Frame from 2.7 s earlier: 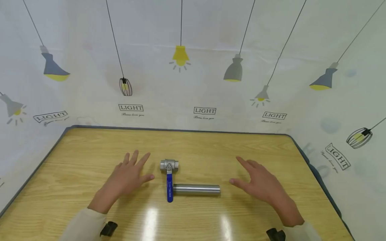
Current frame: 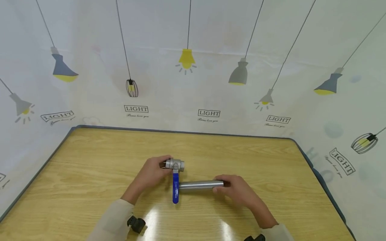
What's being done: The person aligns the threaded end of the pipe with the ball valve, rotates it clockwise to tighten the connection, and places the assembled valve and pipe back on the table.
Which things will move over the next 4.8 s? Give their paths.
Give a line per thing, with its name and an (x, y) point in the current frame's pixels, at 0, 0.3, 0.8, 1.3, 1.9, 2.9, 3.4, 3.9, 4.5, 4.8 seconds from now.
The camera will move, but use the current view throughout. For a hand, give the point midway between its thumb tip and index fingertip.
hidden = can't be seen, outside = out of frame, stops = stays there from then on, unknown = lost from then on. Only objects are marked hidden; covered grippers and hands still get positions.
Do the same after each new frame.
ball valve with blue handle: (176, 167) (174, 165) (174, 164) (171, 163) (173, 160) (172, 159) (171, 160) stops
threaded steel pipe: (201, 185) (202, 183) (207, 174) (213, 163) (210, 158) (208, 157) (207, 158) (205, 160) stops
right hand: (212, 181) (213, 178) (220, 169) (226, 159) (224, 153) (220, 154) (221, 154) (218, 157) stops

